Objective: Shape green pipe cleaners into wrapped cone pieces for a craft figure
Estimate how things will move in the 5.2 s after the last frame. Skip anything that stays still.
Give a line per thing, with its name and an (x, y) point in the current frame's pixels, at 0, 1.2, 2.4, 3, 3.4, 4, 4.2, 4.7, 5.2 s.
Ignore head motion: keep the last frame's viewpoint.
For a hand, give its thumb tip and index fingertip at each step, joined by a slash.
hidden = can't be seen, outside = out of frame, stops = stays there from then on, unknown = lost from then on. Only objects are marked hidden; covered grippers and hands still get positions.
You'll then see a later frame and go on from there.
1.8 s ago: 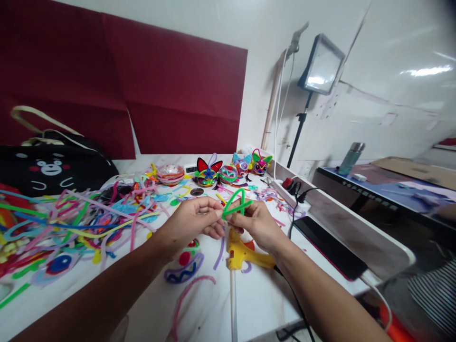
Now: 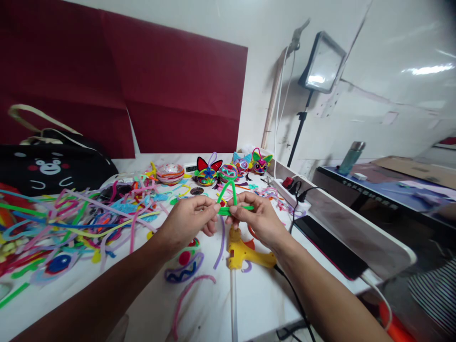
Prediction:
green pipe cleaner triangle: (228, 200) (224, 197) (224, 196) (224, 195) (220, 194) (218, 194) (218, 194) (220, 197) (226, 203)
left hand: (221, 206)/(218, 218) (219, 203)/(215, 216) (219, 203)/(215, 218) (217, 201)/(215, 216) (226, 206)/(222, 213) (227, 207)/(225, 215) (227, 207)/(225, 216) (229, 211)/(225, 219) (233, 217)/(231, 224)
right hand: (229, 211)/(232, 208) (231, 202)/(230, 213) (231, 202)/(231, 216) (231, 201)/(230, 217) (229, 205)/(228, 216) (228, 207)/(229, 211) (229, 207)/(230, 210) (231, 210)/(230, 211) (232, 219)/(234, 206)

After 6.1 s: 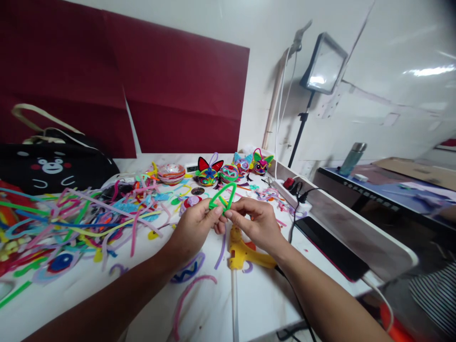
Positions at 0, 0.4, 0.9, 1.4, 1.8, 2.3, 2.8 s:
left hand: (224, 207)/(225, 218) (226, 210)/(224, 217) (227, 210)/(225, 219) (227, 211)/(226, 222) (222, 203)/(218, 202) (221, 203)/(218, 207) (219, 199)/(216, 204)

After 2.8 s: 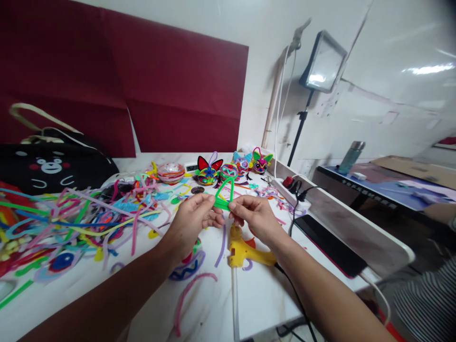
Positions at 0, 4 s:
tangle of multicolored pipe cleaners: (83, 220) (71, 200)
left hand: (219, 198)/(216, 203) (86, 162)/(87, 160)

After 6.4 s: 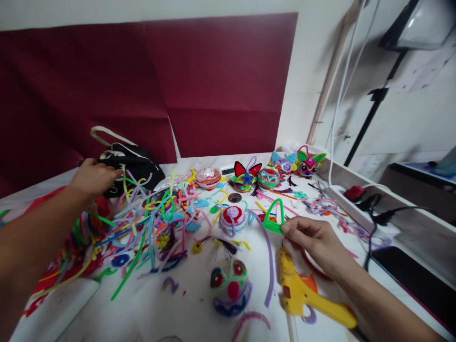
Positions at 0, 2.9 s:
green pipe cleaner triangle: (274, 218) (286, 207)
left hand: (112, 174)/(119, 177) (170, 187)/(168, 187)
right hand: (282, 230)/(289, 241) (294, 218)/(295, 227)

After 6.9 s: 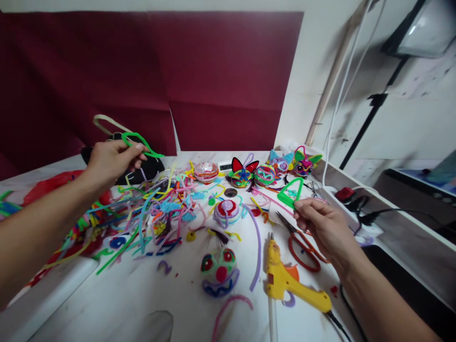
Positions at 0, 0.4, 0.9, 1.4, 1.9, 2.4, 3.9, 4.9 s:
green pipe cleaner triangle: (290, 194) (285, 196) (259, 204) (240, 222) (264, 243) (245, 218) (256, 255) (229, 238)
green pipe cleaner: (139, 144) (198, 170) (231, 198) (218, 219) (243, 218) (232, 203) (264, 189) (268, 169)
left hand: (145, 149)/(149, 153) (198, 182)/(209, 175) (237, 211)/(241, 203) (236, 229)/(231, 220) (256, 245)/(253, 230) (240, 223)/(236, 213) (264, 229)/(254, 234) (239, 213)/(229, 218)
right hand: (294, 203)/(296, 210) (292, 207)/(292, 213) (267, 218)/(270, 225) (255, 227)/(251, 221) (269, 225)/(265, 229) (273, 232)/(265, 219) (270, 238)/(273, 234) (286, 220)/(289, 222)

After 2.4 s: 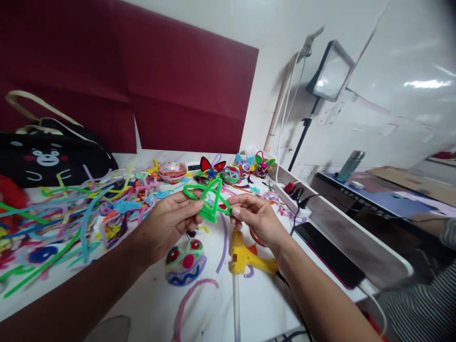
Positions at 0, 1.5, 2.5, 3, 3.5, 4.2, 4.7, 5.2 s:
green pipe cleaner triangle: (211, 201) (220, 233) (195, 217) (115, 206) (100, 194) (209, 235) (221, 218) (219, 197)
green pipe cleaner: (199, 189) (227, 176) (230, 158) (197, 183) (193, 176) (215, 166) (245, 170) (255, 178)
left hand: (206, 205)/(203, 199) (228, 210)/(219, 217) (205, 194)/(196, 199) (162, 188)/(158, 179) (153, 172)/(141, 179) (225, 209)/(223, 220) (221, 213)/(219, 204) (225, 205)/(220, 195)
right hand: (234, 210)/(228, 203) (231, 214)/(235, 214) (244, 200)/(246, 202) (245, 195)/(245, 197) (238, 202)/(239, 205) (241, 202)/(242, 205) (242, 202)/(246, 204) (245, 202)/(247, 201)

